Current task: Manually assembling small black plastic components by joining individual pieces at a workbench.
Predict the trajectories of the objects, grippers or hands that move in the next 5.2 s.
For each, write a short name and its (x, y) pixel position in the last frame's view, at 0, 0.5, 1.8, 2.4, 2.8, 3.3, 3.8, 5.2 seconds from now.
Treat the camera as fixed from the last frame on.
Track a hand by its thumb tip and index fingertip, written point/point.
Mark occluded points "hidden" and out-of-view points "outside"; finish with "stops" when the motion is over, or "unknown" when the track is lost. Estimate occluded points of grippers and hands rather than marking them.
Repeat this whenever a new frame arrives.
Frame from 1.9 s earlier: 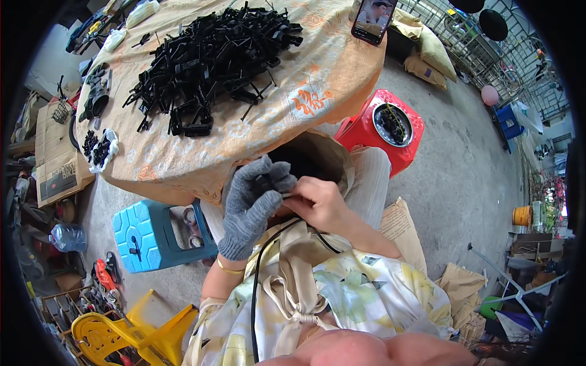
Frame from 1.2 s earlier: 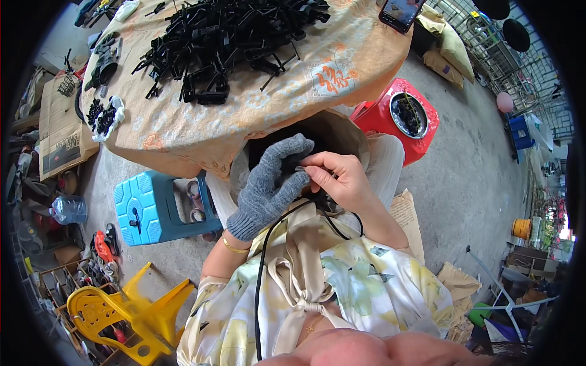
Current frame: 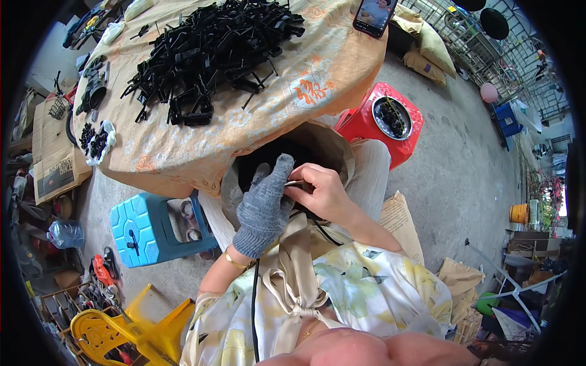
small metal trimming tool: (296, 183) (312, 167) (288, 184) (288, 189) (256, 89) (253, 86) (250, 90) (288, 172)
black plastic part with stems: (289, 190) hidden (277, 181) (280, 196) hidden hidden hidden hidden
black plastic part with stems: (245, 85) (245, 85) (245, 85) (245, 85) (245, 85) (254, 88) hidden (267, 174)
left hand: (287, 194)/(286, 157) (285, 205)/(265, 164) (290, 190)/(281, 172) (284, 196)/(282, 179) (280, 188)/(273, 158) (287, 191)/(276, 162) (285, 192)/(276, 164) (288, 190)/(271, 151)
right hand: (289, 187)/(293, 176) (304, 177)/(306, 169) (295, 183)/(294, 183) (291, 185)/(289, 186) (266, 89)/(257, 80) (258, 91)/(260, 84) (246, 110)/(258, 90) (284, 179)/(283, 174)

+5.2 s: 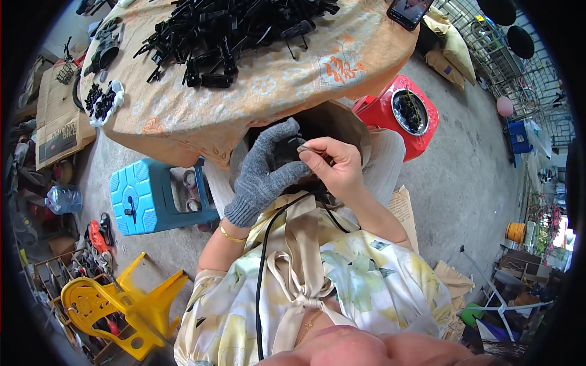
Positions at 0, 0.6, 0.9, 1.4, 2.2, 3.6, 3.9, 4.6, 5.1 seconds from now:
small metal trimming tool: (307, 149) (297, 158) (296, 161) (318, 154) (318, 176) (317, 61) (292, 41) (298, 99) (303, 152)
black plastic part with stems: (287, 148) (284, 153) (284, 161) (296, 155) (313, 183) hidden hidden hidden hidden
black plastic part with stems: (297, 29) (297, 29) (297, 29) (297, 29) (297, 29) (297, 29) (293, 33) (294, 165) (293, 145)
left hand: (304, 168)/(291, 125) (298, 167)/(291, 140) (299, 171)/(293, 150) (302, 172)/(294, 138) (308, 197)/(305, 181) (296, 162)/(289, 134) (296, 163)/(284, 127) (280, 196)/(298, 144) (299, 160)/(292, 131)
right hand: (303, 156)/(301, 150) (303, 160)/(298, 162) (302, 160)/(296, 163) (310, 161)/(307, 158) (310, 188)/(307, 176) (315, 75)/(310, 55) (302, 43)/(290, 27) (312, 185)/(287, 179) (311, 154)/(306, 152)

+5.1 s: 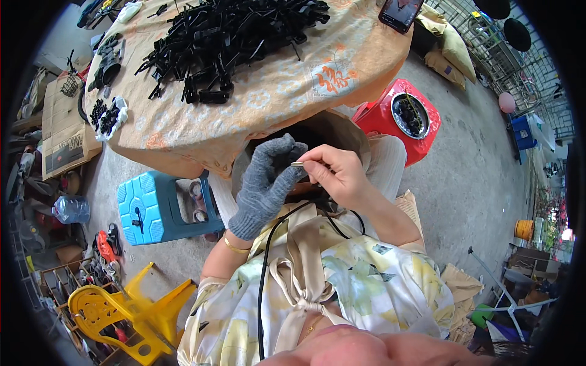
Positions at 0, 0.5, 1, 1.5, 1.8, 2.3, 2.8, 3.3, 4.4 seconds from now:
small metal trimming tool: (299, 164) (293, 167) (310, 167) (316, 178) (315, 165) (297, 172) (240, 115) (224, 82) (313, 158)
black plastic part with stems: (289, 157) (280, 172) (289, 162) (304, 177) (293, 170) (283, 177) hidden hidden hidden
black plastic part with stems: (212, 96) (212, 96) (212, 96) (212, 96) (212, 96) (212, 96) (212, 96) (214, 84) hidden
left hand: (296, 171)/(288, 143) (293, 173)/(287, 154) (290, 172)/(282, 144) (306, 191)/(305, 157) (303, 183)/(297, 153) (295, 179)/(293, 159) (286, 172)/(285, 159) (288, 167)/(282, 145) (212, 60)/(210, 46)
right hand: (307, 165)/(302, 164) (301, 166)/(298, 170) (304, 175)/(305, 170) (301, 187)/(315, 178) (304, 172)/(305, 166) (301, 172)/(294, 176) (241, 121)/(245, 106) (231, 91)/(240, 85) (309, 164)/(311, 156)

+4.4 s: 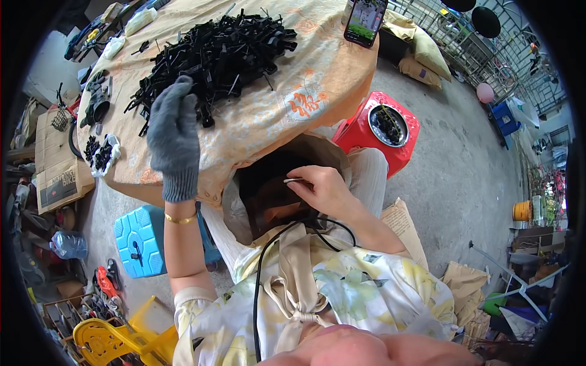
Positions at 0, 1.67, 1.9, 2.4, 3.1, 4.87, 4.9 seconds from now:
small metal trimming tool: (295, 180) (301, 190) (288, 200) (285, 203) (291, 188) hidden hidden
black plastic part with stems: hidden (269, 192) (273, 201) (274, 210) (277, 196) hidden hidden
left hand: (191, 99)/(188, 87) (273, 207)/(264, 188) (286, 210)/(278, 187) (284, 207)/(280, 193) (285, 207)/(280, 176) (256, 189)/(259, 170) (260, 186)/(261, 168)
right hand: (291, 187)/(292, 179) (305, 190)/(300, 188) (293, 201)/(291, 200) (288, 202)/(286, 207) (279, 203)/(288, 191) (295, 175)/(300, 171) (293, 168)/(298, 165)

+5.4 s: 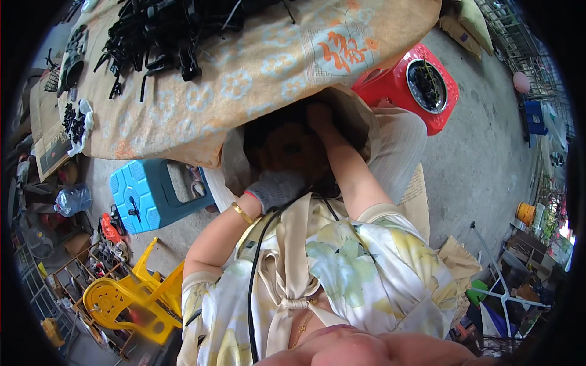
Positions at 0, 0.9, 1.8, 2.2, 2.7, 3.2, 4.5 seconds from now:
small metal trimming tool: hidden (334, 146) (300, 158) (288, 167) (299, 158) (322, 179) (288, 167)
black plastic part with stems: hidden (321, 132) (280, 154) (276, 166) (289, 167) (303, 198) (275, 171)
left hand: (305, 189)/(298, 188) (281, 164)/(282, 151) (292, 175)/(282, 136) (292, 179)/(288, 152) (294, 175)/(287, 136) (293, 224)/(302, 190) (285, 172)/(282, 156)
right hand: (309, 109)/(309, 110) (331, 124)/(333, 127) (306, 166)/(299, 158) (294, 166)/(288, 169) (291, 173)/(293, 159) (312, 191)/(311, 179) (294, 164)/(298, 160)

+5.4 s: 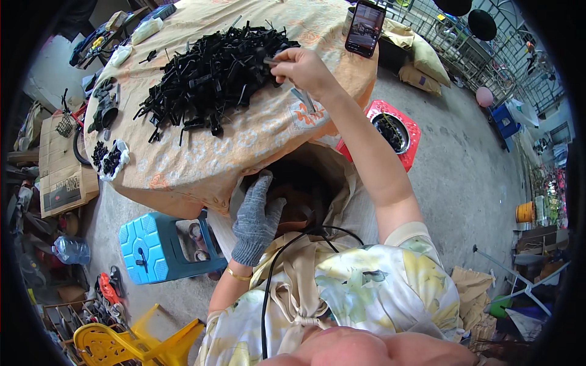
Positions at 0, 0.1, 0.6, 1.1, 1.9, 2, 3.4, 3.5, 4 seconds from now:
small metal trimming tool: (273, 62) (273, 67) (260, 164) (270, 192) (282, 191) (281, 192) (304, 210) (301, 209) (289, 199)
black plastic part with stems: (261, 55) (259, 60) (240, 164) (256, 190) (269, 189) (268, 190) (289, 204) (287, 210) (280, 194)
left hand: (278, 203)/(267, 177) (277, 203)/(266, 178) (268, 186)/(222, 156) (272, 199)/(256, 168) (284, 198)/(269, 177) (283, 199)/(268, 179) (284, 215)/(283, 186) (291, 225)/(286, 190) (291, 206)/(282, 180)
right hand: (271, 73)/(270, 69) (275, 72)/(272, 66) (266, 170)/(259, 163) (267, 203)/(268, 192) (289, 190)/(284, 190) (287, 191)/(284, 192) (294, 221)/(299, 213) (292, 220)/(298, 212) (294, 198)/(289, 200)

